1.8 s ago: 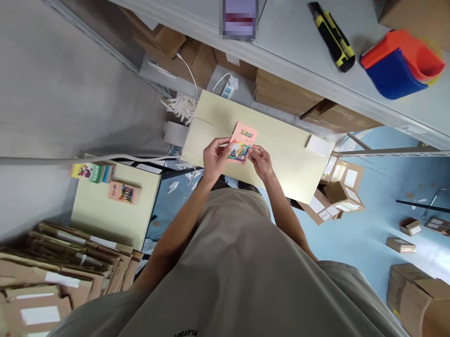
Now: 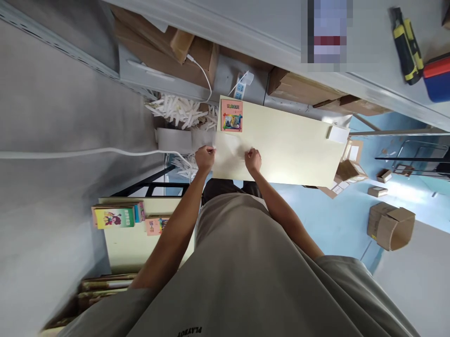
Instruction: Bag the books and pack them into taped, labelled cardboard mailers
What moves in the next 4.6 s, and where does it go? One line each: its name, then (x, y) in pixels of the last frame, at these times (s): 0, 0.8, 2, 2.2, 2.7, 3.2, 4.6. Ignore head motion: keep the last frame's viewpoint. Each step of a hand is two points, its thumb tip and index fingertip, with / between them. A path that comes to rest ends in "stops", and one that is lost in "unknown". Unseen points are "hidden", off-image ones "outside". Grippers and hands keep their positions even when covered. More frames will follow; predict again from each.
white translucent foam wrap: (227, 155) (310, 160) (279, 159) (279, 161) (275, 159) (276, 160) (280, 162)
left hand: (215, 150)/(214, 150) (302, 164)/(293, 163) (260, 158)/(253, 150) (237, 154)/(232, 149) (214, 149)/(213, 150) (221, 155)/(217, 150) (243, 150)/(244, 143)
right hand: (247, 152)/(247, 155) (345, 159)/(337, 160) (286, 162)/(286, 163) (265, 159)/(265, 161) (253, 158)/(252, 160) (269, 160)/(268, 155) (262, 149)/(260, 151)

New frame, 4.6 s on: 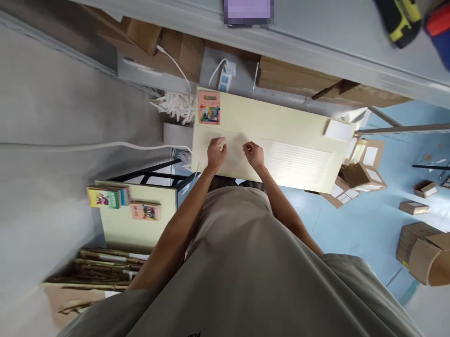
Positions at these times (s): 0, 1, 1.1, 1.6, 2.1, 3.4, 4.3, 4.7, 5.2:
small pink picture book: (209, 107) (214, 108) (221, 114) (300, 166) (298, 163) (298, 160) (298, 158) (293, 162) (280, 161)
white translucent foam wrap: (271, 161) (270, 160) (270, 160) (270, 160) (284, 161) (296, 162) (300, 159) (296, 164) (283, 163)
left hand: (224, 145)/(226, 138) (209, 115)/(205, 120) (215, 122)/(212, 127) (289, 171)/(289, 173) (290, 169)/(290, 169) (290, 164)/(291, 166) (300, 176)/(300, 167) (293, 173)/(292, 168) (278, 172)/(279, 176)

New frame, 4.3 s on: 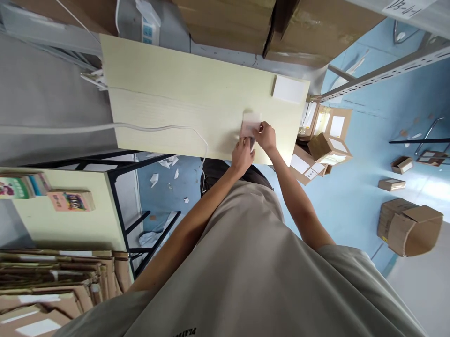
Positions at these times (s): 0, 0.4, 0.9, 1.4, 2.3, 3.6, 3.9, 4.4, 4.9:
small pink picture book: (250, 130) (243, 134) (231, 135) (232, 130) (229, 133) stops
white translucent foam wrap: (250, 130) (243, 134) (230, 135) (231, 130) (224, 142) (226, 134) stops
yellow and black utility knife: hidden hidden hidden hidden outside (241, 126) (228, 125) (226, 124) (225, 127)
left hand: (253, 150)/(252, 141) (243, 147)/(243, 142) (230, 148)/(230, 153) (218, 144)/(220, 137) outside (218, 141)/(218, 122) (216, 139)/(217, 115) (210, 134)/(217, 113) (213, 136)/(219, 114)
right hand: (253, 129)/(255, 128) (246, 127)/(243, 120) (225, 114)/(230, 114) (236, 141)/(231, 137) outside (239, 135)/(241, 120) (225, 132)/(229, 120) (220, 131)/(226, 120) (219, 135)/(225, 122)

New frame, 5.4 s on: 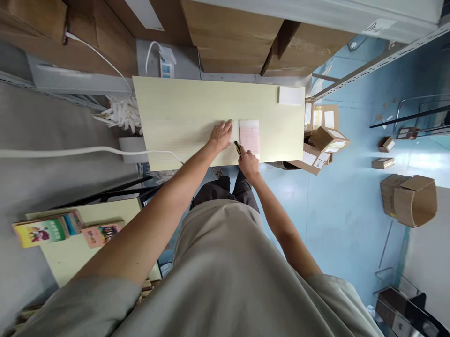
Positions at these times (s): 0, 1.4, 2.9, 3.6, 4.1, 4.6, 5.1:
small pink picture book: (249, 139) (249, 139) (259, 135) (289, 104) (257, 105) (226, 98) (173, 90)
white translucent foam wrap: (247, 139) (274, 137) (262, 134) (299, 101) (261, 103) (225, 93) (168, 85)
yellow and black utility knife: (240, 151) outside outside stops
left hand: (237, 146)/(235, 125) outside (259, 149)/(251, 136) (279, 114)/(266, 119) (258, 132)/(257, 122) (209, 105)/(210, 113) (179, 106)/(172, 96)
right hand: (242, 157)/(241, 146) outside (260, 137)/(260, 134) (293, 102)/(284, 102) (254, 104)/(260, 122) (240, 89)/(237, 111) (182, 87)/(207, 114)

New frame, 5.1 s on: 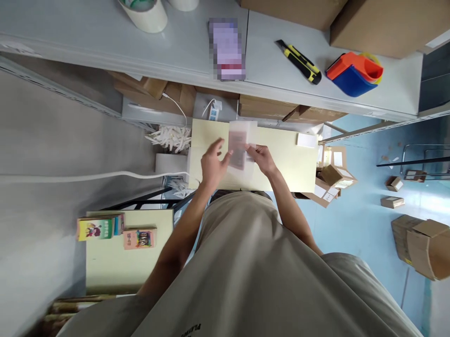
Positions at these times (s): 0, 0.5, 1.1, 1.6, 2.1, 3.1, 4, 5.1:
small pink picture book: (240, 146) (216, 146) (207, 142) stops
white translucent foam wrap: (241, 146) (216, 146) (207, 142) (204, 139) (208, 139) stops
left hand: (235, 150)/(229, 142) (215, 150)/(215, 152) (204, 146)/(204, 141) (205, 144)/(197, 133) (207, 161)/(204, 155) (168, 253)/(164, 242) outside outside
right hand: (244, 144)/(252, 157) (222, 151)/(225, 146) (219, 149)/(217, 142) (217, 150)/(216, 147) (228, 162)/(229, 163) (185, 224)/(191, 214) outside outside

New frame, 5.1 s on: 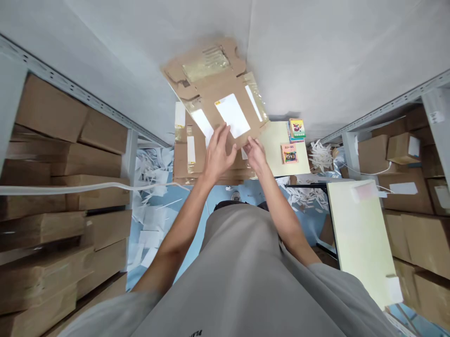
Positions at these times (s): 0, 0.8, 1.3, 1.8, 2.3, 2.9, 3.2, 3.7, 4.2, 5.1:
brown cardboard mailer box: (217, 98) (383, 225) (420, 251) (422, 254) (426, 261) (424, 263) (440, 269) (432, 267) (432, 268) (425, 258)
left hand: (239, 145)/(232, 125) (335, 190)/(341, 183) (363, 212)/(364, 210) (373, 222)/(373, 219) (384, 228)/(371, 223) (387, 236)/(375, 226) (393, 236)/(381, 226) (380, 236)/(388, 228) (379, 233)/(383, 232) (380, 231)/(381, 232)
right hand: (248, 135)/(251, 139) (364, 251)/(356, 244) (405, 274)/(389, 265) (399, 269)/(387, 260) (410, 276)/(387, 263) (406, 269)/(388, 265) (414, 276)/(400, 272) (403, 270)/(400, 266) (405, 271)/(393, 264) (400, 267)/(389, 263)

